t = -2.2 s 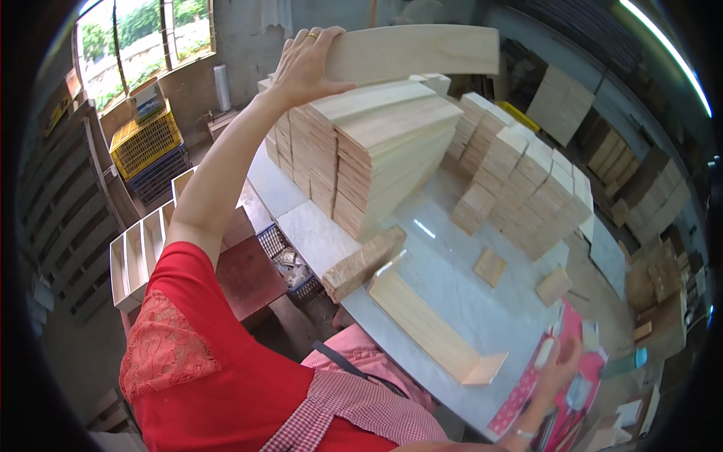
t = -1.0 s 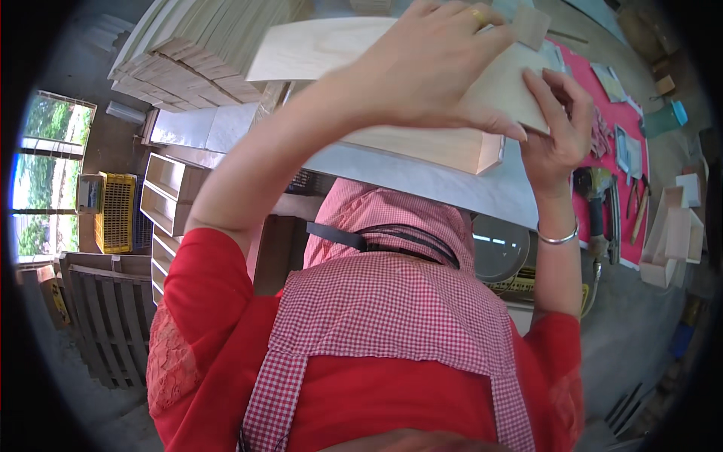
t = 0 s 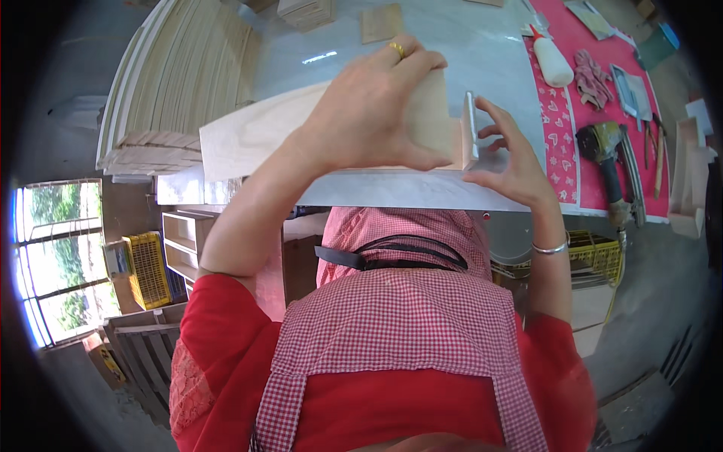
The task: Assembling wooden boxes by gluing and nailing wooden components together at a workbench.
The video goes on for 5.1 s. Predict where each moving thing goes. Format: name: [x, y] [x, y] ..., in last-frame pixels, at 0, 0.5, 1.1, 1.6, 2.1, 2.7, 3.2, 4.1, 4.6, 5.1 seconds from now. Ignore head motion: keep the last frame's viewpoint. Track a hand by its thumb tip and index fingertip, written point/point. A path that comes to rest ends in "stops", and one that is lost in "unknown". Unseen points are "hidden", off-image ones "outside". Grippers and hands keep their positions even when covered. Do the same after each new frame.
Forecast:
long pale wooden board: [316, 127] [333, 131] [339, 129] [339, 130] [340, 129] [338, 128] [344, 128] [346, 111] stops
wooden box frame: [373, 168] [449, 134] [453, 140] [455, 144] [452, 144] [451, 145] [371, 168] [379, 162] [369, 159] [367, 159]
yellow and black nail gun: [610, 164] [610, 164] [610, 164] [610, 164] [610, 164] [610, 164] [610, 164] [599, 132] [560, 135] [562, 123]
left hand: [434, 148]/[438, 63] [437, 160]/[447, 84] [441, 158]/[450, 87] [445, 164]/[451, 88] [442, 159]/[449, 89] [440, 159]/[447, 88] [450, 159]/[450, 87] [467, 152]/[461, 80] [472, 151]/[460, 81] [473, 152]/[455, 86]
right hand: [469, 174]/[482, 99] [445, 175]/[457, 100] [443, 175]/[455, 100] [441, 173]/[457, 104] [434, 203]/[462, 153] [435, 169]/[477, 105] [533, 191]/[566, 151] [594, 168]/[606, 136] [555, 186]/[565, 132] [561, 173]/[565, 120]

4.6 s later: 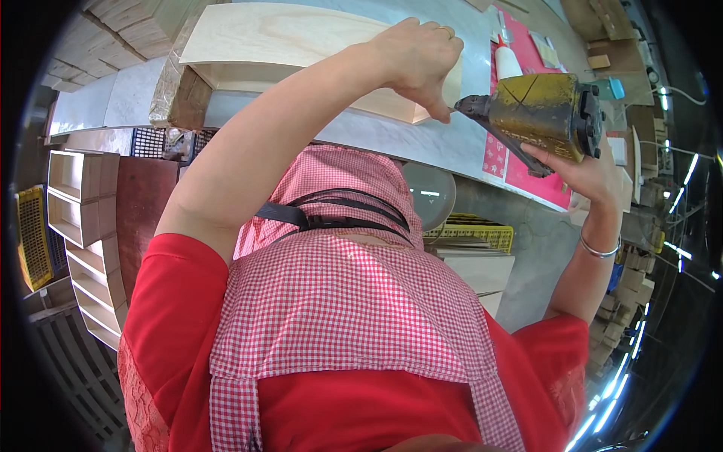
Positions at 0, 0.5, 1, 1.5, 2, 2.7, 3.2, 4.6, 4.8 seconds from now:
long pale wooden board: [322, 36] [321, 39] [318, 44] [317, 45] [328, 45] [328, 45] [418, 62] stops
wooden box frame: [328, 93] [327, 92] [320, 93] [321, 94] [311, 86] [311, 86] [390, 101] stops
yellow and black nail gun: [537, 116] [537, 110] [540, 70] [533, 62] [546, 84] [593, 125] [546, 55] outside outside
left hand: [437, 110]/[446, 51] [439, 111]/[441, 53] [439, 117]/[425, 59] [439, 118]/[427, 60] [417, 149]/[418, 105] [416, 167]/[420, 140] [337, 16]/[356, 24] [356, 87]/[356, 16] [352, 85]/[357, 17]
right hand: [525, 151]/[537, 116] [527, 144]/[537, 109] [529, 95]/[540, 70] [525, 89]/[531, 64] [534, 105]/[544, 83] [580, 159]/[594, 140] [537, 92]/[537, 52] [474, 37]/[474, 15] [473, 37]/[475, 14]

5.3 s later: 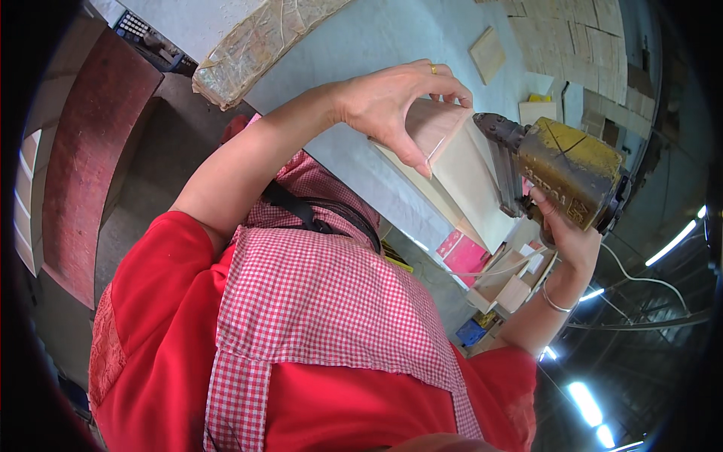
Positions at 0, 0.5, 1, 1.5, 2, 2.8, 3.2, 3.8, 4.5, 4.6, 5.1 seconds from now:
long pale wooden board: [472, 190] [472, 189] [476, 181] [479, 182] [477, 182] [480, 182] [499, 145] [535, 165] [534, 168] [532, 172] [528, 166]
wooden box frame: [435, 197] [435, 196] [439, 189] [442, 187] [441, 187] [442, 187] [455, 176] [518, 154] [538, 181] [537, 181] [525, 162]
yellow and black nail gun: [561, 169] [559, 164] [551, 197] [537, 208] [536, 205] [534, 203] [578, 248] [499, 216] [486, 221] stops
wooden-handled hammer: hidden hidden hidden hidden hidden hidden hidden hidden [488, 246] [496, 254] [598, 298]
left hand: [419, 168]/[463, 104] [418, 171]/[462, 105] [415, 131]/[445, 90] [413, 119]/[443, 90] [412, 120]/[441, 91] [417, 123]/[444, 89] [418, 107]/[453, 69] [600, 140]/[646, 149] [610, 153]/[642, 162] [611, 162]/[644, 170] [600, 171]/[639, 165]
right hand: [528, 197]/[546, 175] [526, 190]/[539, 169] [518, 218]/[536, 196] [508, 235]/[526, 204] [506, 234]/[523, 204] [507, 229]/[522, 199] [545, 237]/[569, 224] [481, 210]/[496, 203] [475, 246]/[478, 247] [477, 249]/[479, 249] [555, 305]/[569, 292]

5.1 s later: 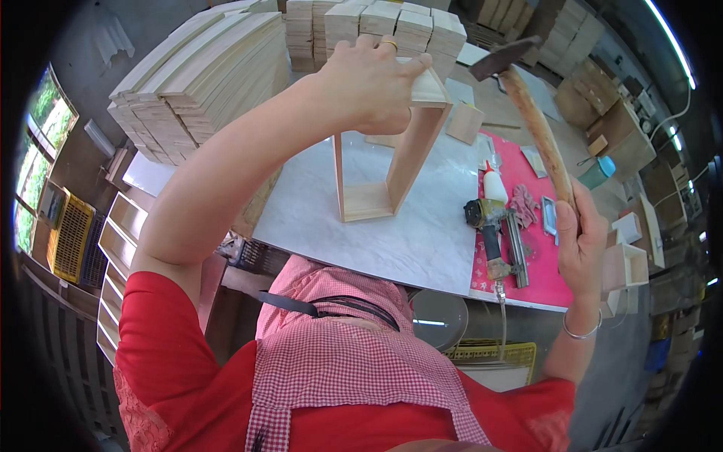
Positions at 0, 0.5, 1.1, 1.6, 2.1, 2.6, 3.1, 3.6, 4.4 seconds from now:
long pale wooden board: [415, 156] [419, 155] [408, 137] [370, 156] [379, 185] [373, 183] [374, 175] stops
wooden box frame: [378, 156] [379, 157] [368, 145] [367, 176] [380, 210] [377, 207] [362, 201] [365, 208] [368, 206]
yellow and black nail gun: [493, 228] [493, 228] [493, 228] [493, 228] [493, 228] [493, 228] [495, 226] [510, 239] [482, 225]
wooden-handled hammer: [537, 127] [508, 128] [590, 140] [584, 253] [577, 254] [567, 257] stops
white glue bottle with red nozzle: [494, 186] [494, 186] [494, 186] [494, 186] [494, 186] [494, 186] [494, 186] [494, 186] [508, 164]
left hand: [385, 100]/[420, 52] [393, 101]/[423, 53] [387, 75]/[392, 28] [300, 140]/[308, 78] [274, 220]/[296, 193] [301, 237]/[302, 218] [293, 199]/[280, 179] [360, 242]/[359, 228] [371, 240]/[372, 218]
right hand: [560, 201]/[562, 175] [550, 195]/[551, 166] [589, 197]/[587, 186] [579, 256]/[576, 268] [569, 251]/[574, 254] [493, 223]/[489, 215] [499, 254]/[514, 244] [508, 265]/[525, 257] [513, 171]/[523, 167]

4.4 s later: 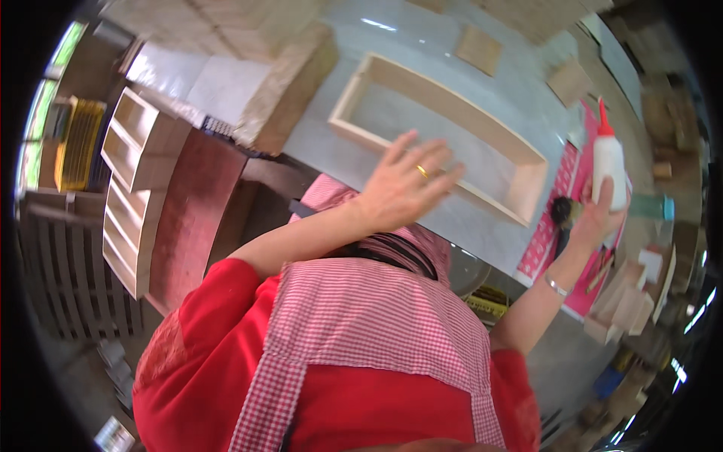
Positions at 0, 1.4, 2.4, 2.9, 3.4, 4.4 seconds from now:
white glue bottle with red nozzle: [608, 167] [439, 98] [493, 103] [551, 160] [581, 203] [568, 269]
left hand: [437, 186]/[450, 164] [440, 206]/[466, 192] [436, 206]/[462, 187] [435, 204]/[457, 187] [427, 201]/[451, 181] [427, 199]/[448, 178]
right hand: [610, 178]/[616, 175] [433, 106]/[472, 80] [489, 101]/[522, 91] [551, 158]/[575, 154] [584, 200]/[599, 201] [575, 268]/[591, 260]

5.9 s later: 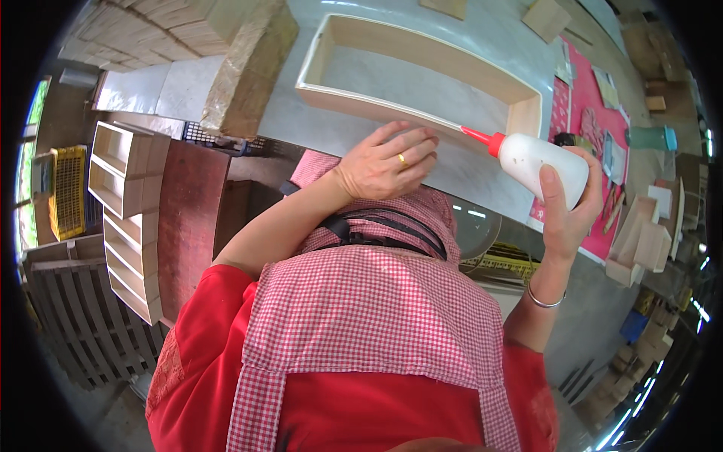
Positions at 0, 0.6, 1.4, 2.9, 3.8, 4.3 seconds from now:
white glue bottle with red nozzle: [540, 167] [594, 208] [568, 101] stops
thin plywood panel: hidden hidden hidden [614, 267] [402, 71] [411, 74]
left hand: [417, 171]/[432, 159] [413, 171]/[426, 158] [397, 175]/[412, 161] [397, 162]/[406, 153] [311, 96]/[297, 77] [297, 91]/[290, 86]
right hand: [544, 167]/[568, 150] [588, 208]/[601, 202] [560, 99]/[569, 106] [587, 273]/[627, 272] [480, 128]/[464, 41] [472, 130]/[455, 46]

